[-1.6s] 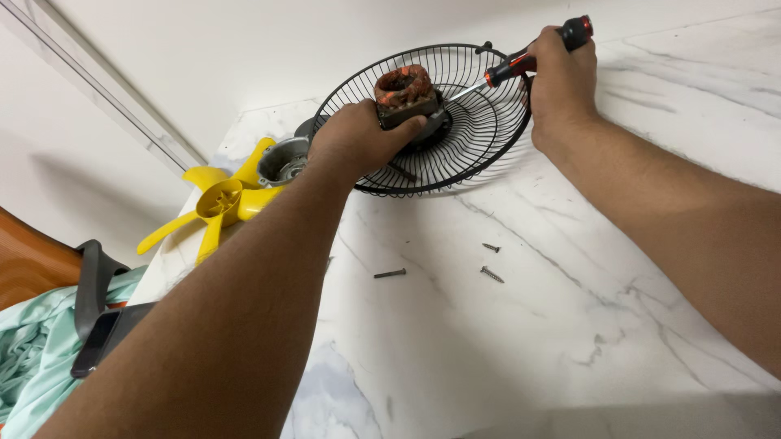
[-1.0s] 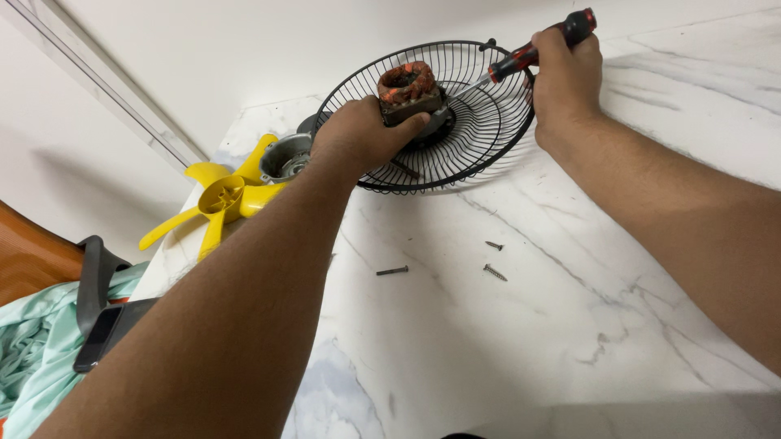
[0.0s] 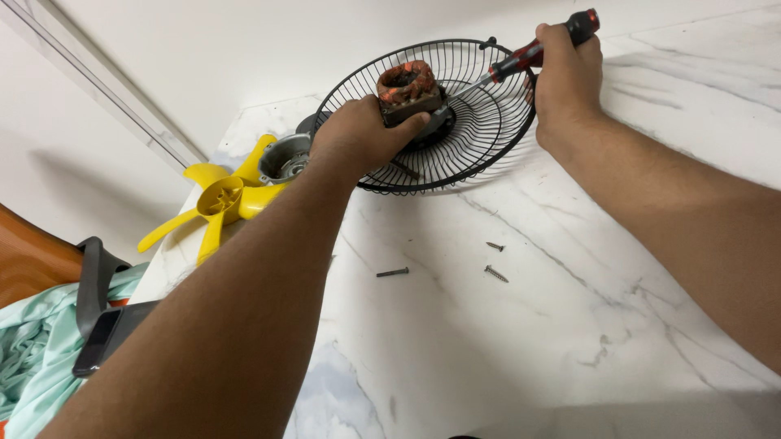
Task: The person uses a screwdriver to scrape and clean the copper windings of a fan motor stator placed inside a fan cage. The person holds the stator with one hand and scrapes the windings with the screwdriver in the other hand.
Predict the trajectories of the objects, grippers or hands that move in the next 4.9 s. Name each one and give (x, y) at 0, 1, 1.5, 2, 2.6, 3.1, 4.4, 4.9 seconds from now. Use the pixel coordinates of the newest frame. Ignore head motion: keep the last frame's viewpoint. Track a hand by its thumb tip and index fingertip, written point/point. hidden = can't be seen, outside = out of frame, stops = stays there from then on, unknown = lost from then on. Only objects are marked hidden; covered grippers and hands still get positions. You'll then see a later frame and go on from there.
right hand: (547, 28)/(552, 35) (544, 26)/(546, 37) (539, 33)/(550, 37) (533, 44)/(546, 38) (532, 38)/(551, 37) (536, 42)/(547, 38) (529, 37)/(555, 37) (564, 31)/(557, 32)

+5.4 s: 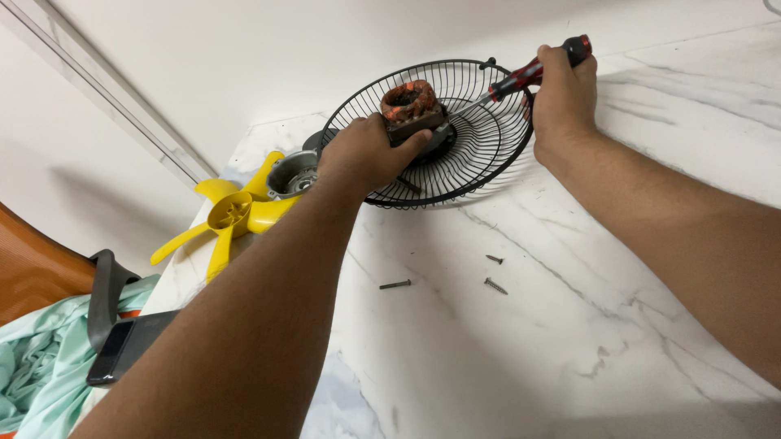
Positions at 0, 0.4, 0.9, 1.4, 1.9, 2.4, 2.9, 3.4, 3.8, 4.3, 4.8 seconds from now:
right hand: (547, 46)/(552, 51) (538, 58)/(555, 59) (540, 53)/(548, 55) (550, 55)/(548, 55) (537, 48)/(548, 53) (535, 61)/(554, 56) (533, 65)/(564, 52) (538, 61)/(559, 56) stops

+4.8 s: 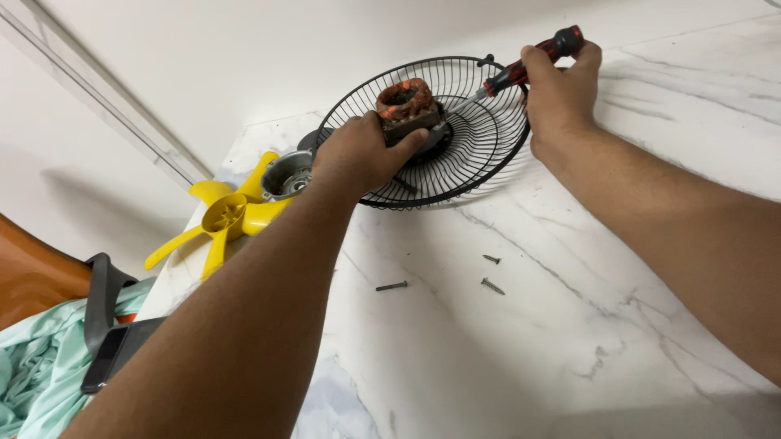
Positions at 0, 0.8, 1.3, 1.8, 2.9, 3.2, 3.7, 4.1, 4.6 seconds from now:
right hand: (529, 51)/(559, 44) (531, 48)/(559, 48) (539, 55)/(554, 50) (532, 59)/(549, 56) (534, 47)/(550, 56) (536, 43)/(544, 53) (570, 38)/(543, 56) (531, 46)/(537, 47) (532, 58)/(550, 45)

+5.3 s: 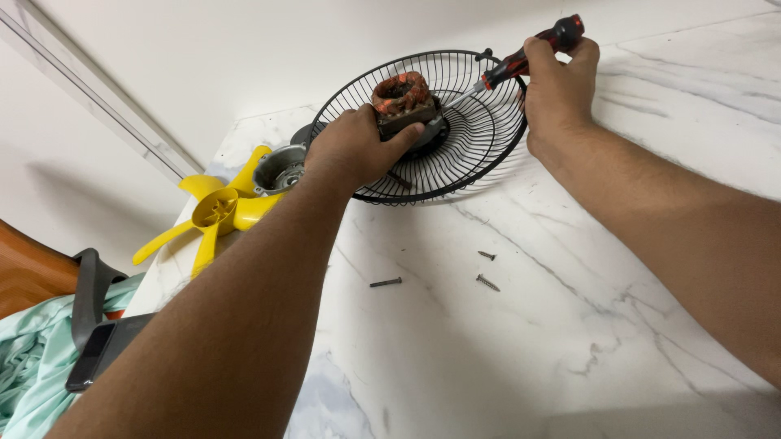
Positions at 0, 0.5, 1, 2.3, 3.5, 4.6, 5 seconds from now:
right hand: (531, 44)/(554, 44) (549, 55)/(554, 42) (536, 41)/(552, 47) (543, 45)/(539, 41) (530, 35)/(546, 51) (529, 41)/(540, 46) (540, 49)/(541, 43)

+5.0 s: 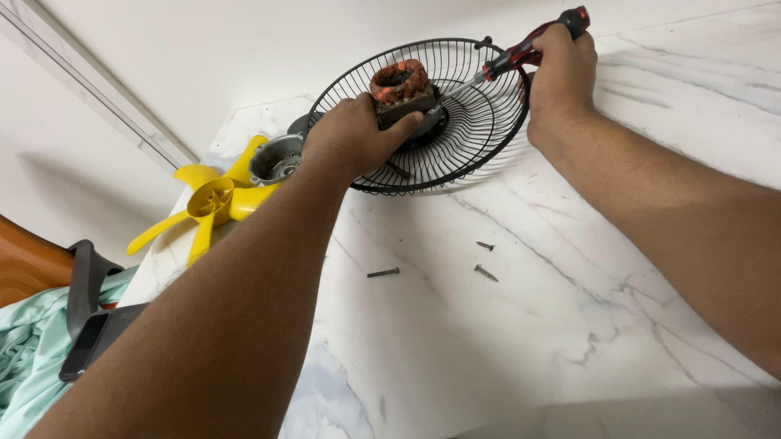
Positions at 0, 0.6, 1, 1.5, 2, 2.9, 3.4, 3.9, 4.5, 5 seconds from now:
right hand: (545, 39)/(545, 32) (540, 38)/(544, 40) (537, 35)/(540, 37) (530, 31)/(545, 37) (534, 34)/(542, 42) (527, 41)/(544, 44) (531, 31)/(542, 41) (557, 29)/(541, 36) (541, 43)/(544, 42) (533, 44)/(550, 37)

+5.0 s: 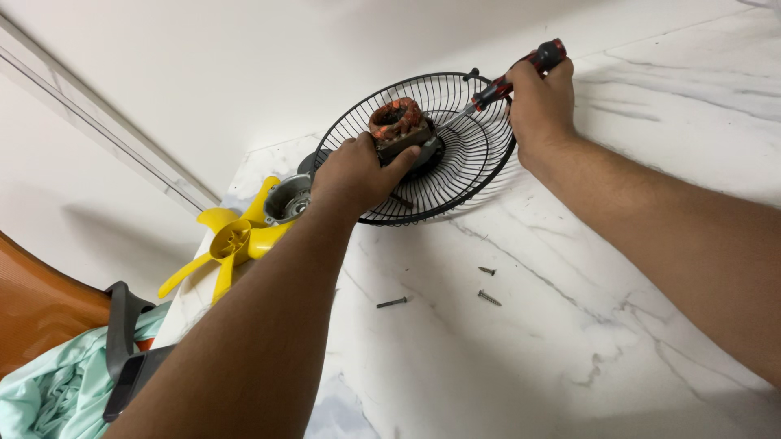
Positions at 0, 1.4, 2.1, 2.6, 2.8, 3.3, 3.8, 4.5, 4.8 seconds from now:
red and black screwdriver: (495, 90) (495, 92) (494, 90) (496, 93) (500, 90) (506, 82) (502, 85) (506, 82) (508, 80)
left hand: (415, 152)/(368, 154) (416, 153)/(368, 154) (417, 154)/(370, 153) (301, 114)/(307, 130) (310, 143)/(304, 154) (339, 143)/(323, 153) (345, 143)/(328, 149) (356, 160)/(342, 152) (360, 163)/(337, 145)
right hand: (514, 72)/(529, 63) (513, 73)/(530, 67) (516, 70)/(534, 63) (517, 68)/(535, 66) (545, 54)/(535, 62) (550, 47)/(544, 56) (530, 54)/(537, 58) (534, 62)/(544, 57) (529, 56)/(541, 52)

